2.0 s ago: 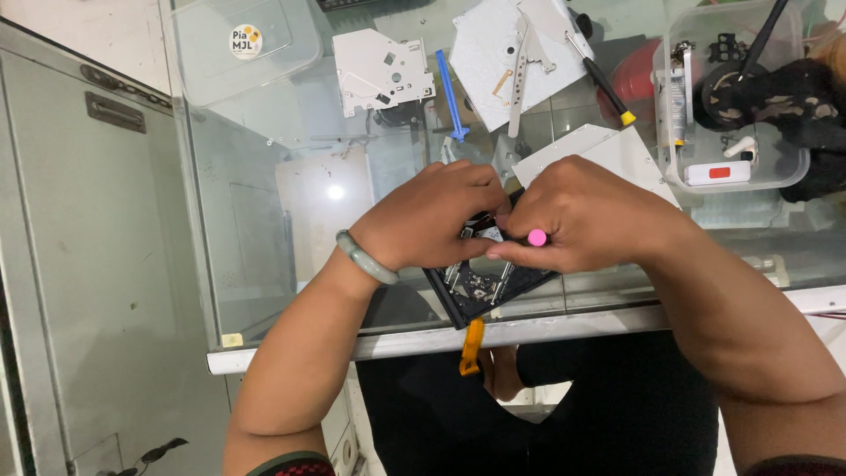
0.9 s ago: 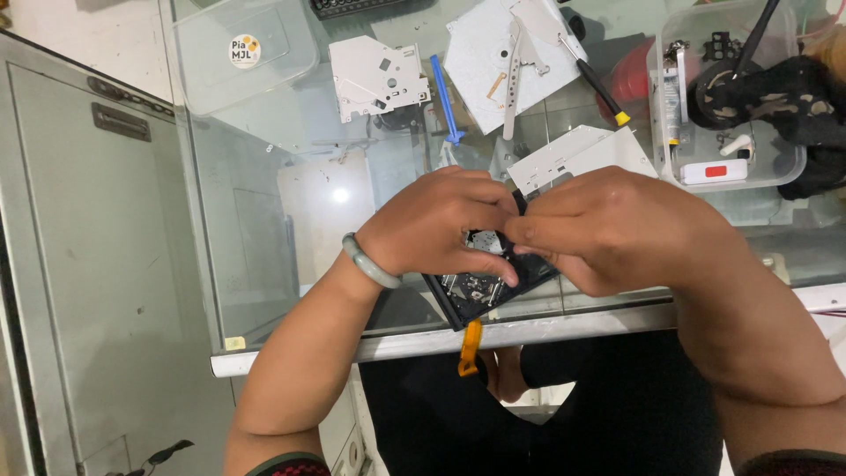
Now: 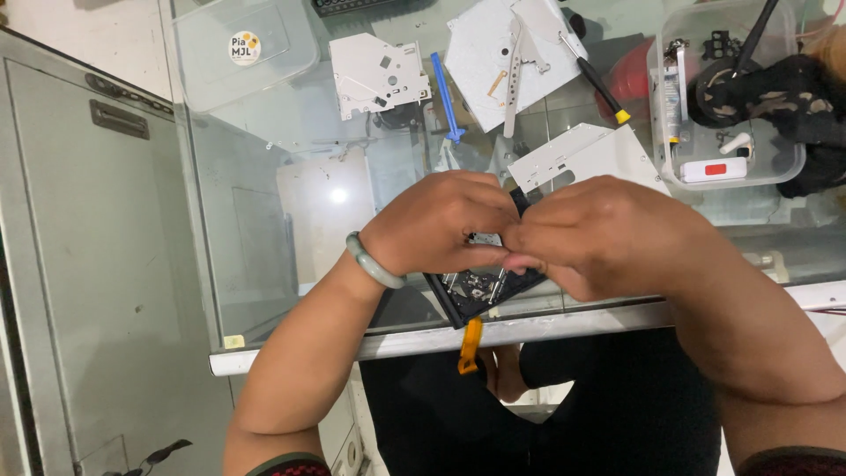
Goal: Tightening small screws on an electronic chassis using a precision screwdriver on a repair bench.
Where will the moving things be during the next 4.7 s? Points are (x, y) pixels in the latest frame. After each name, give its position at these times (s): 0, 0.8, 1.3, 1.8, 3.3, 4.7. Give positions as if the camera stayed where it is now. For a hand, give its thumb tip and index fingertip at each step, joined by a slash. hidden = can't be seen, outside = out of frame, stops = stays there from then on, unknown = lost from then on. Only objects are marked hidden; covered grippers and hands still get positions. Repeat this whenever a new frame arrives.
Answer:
black precision screwdriver with pink cap: hidden hidden (519, 250) hidden (515, 212) hidden
black optical drive chassis with orange ribbon cable: (486, 267) (486, 266) (486, 267) (481, 271) (480, 248) (480, 245)
left hand: (521, 268)/(513, 247) (520, 267)/(501, 249) (508, 248)/(490, 259) (515, 259)/(507, 253) (477, 228)/(487, 204) (479, 225)/(487, 212)
right hand: (516, 247)/(539, 260) (501, 261)/(550, 263) (499, 266)/(546, 250) (542, 236)/(518, 248) (504, 222)/(496, 207) (538, 214)/(495, 219)

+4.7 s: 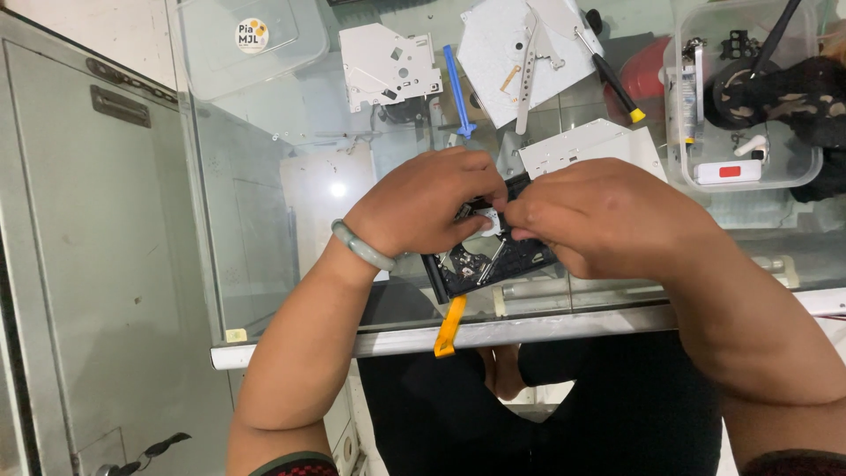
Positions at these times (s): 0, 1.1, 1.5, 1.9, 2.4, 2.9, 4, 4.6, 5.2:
black precision screwdriver with pink cap: hidden hidden hidden (574, 123) (592, 95) (579, 97) (574, 149) (573, 157) (572, 142)
left hand: (488, 223)/(496, 209) (486, 224)/(488, 239) (500, 232)/(510, 240) (365, 71)/(379, 50) (404, 78)/(405, 83) (395, 87)/(402, 86) (475, 146)/(483, 148) (480, 140)/(487, 147) (437, 113)/(456, 109)
right hand: (550, 212)/(507, 217) (508, 234)/(556, 238) (507, 234)/(551, 233) (595, 139)/(614, 119) (623, 99)/(643, 90) (607, 101)/(619, 93) (628, 148)/(627, 143) (626, 149)/(625, 162) (612, 142)/(619, 144)

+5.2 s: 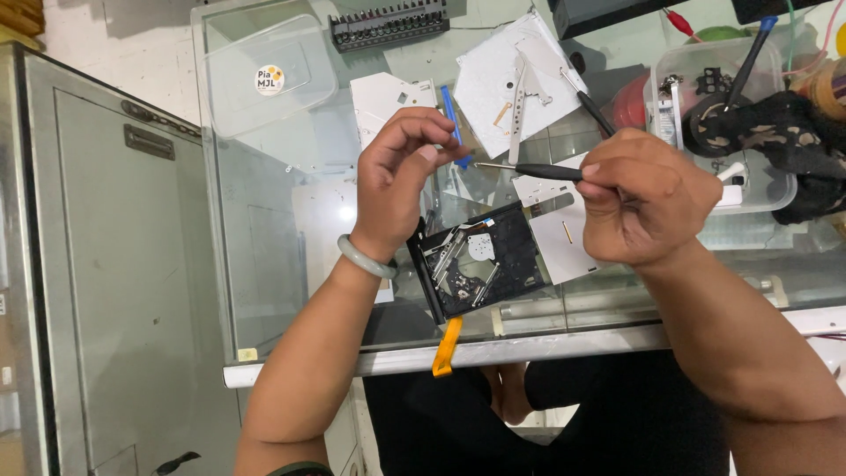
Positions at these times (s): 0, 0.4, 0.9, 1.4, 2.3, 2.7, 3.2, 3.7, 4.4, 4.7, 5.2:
black precision screwdriver with pink cap: (553, 172) (551, 160) (551, 162) (544, 158) (578, 119) (589, 115) (543, 99) (523, 113) (504, 133) (509, 127) (560, 126)
left hand: (431, 146)/(448, 143) (472, 174)/(463, 151) (472, 165)/(470, 159) (465, 161)/(466, 152) (391, 160)/(412, 145) (463, 203)/(478, 203) (452, 188)/(475, 189) (502, 194)/(493, 188) (493, 175)/(498, 174) (480, 161)/(485, 160) (475, 173)/(469, 160)
right hand: (587, 172)/(595, 173) (580, 162)/(591, 156) (580, 166)/(592, 159) (574, 162)/(585, 154) (583, 114)/(573, 109) (575, 112)/(572, 99) (557, 143)/(545, 134) (519, 157)/(532, 138) (499, 165)/(509, 146) (501, 164)/(508, 140) (608, 119)/(563, 107)

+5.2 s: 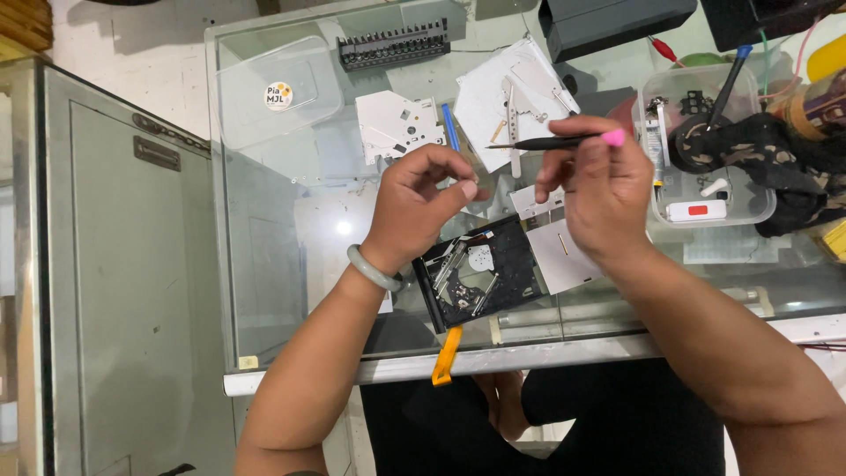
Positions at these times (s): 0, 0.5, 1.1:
black precision screwdriver with pink cap: (555, 143) (581, 181) (575, 182)
left hand: (475, 186)/(470, 174) (485, 208)/(479, 201) (483, 207)/(479, 200)
right hand: (600, 137)/(557, 125) (655, 169)/(598, 172) (639, 166)/(596, 172)

